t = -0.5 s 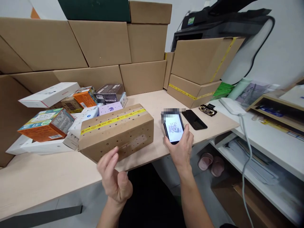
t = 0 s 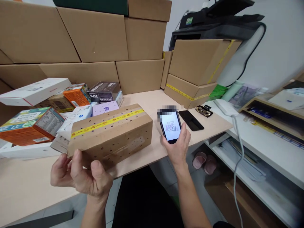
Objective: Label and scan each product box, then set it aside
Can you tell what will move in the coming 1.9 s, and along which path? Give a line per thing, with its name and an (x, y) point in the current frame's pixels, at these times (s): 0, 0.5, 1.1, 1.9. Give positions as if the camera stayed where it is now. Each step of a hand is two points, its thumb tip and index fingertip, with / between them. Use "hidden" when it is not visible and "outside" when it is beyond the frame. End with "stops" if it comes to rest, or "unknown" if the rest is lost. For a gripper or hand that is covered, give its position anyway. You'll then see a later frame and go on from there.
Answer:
handheld scanner with lit screen: (170, 125) (169, 124) (165, 126) (165, 129)
left hand: (100, 161)/(77, 149) (97, 163)/(76, 150) (91, 164)/(80, 151) (73, 163)/(74, 154)
right hand: (164, 134)/(184, 122) (163, 134)/(183, 121) (162, 135)/(177, 120) (146, 158)/(149, 112)

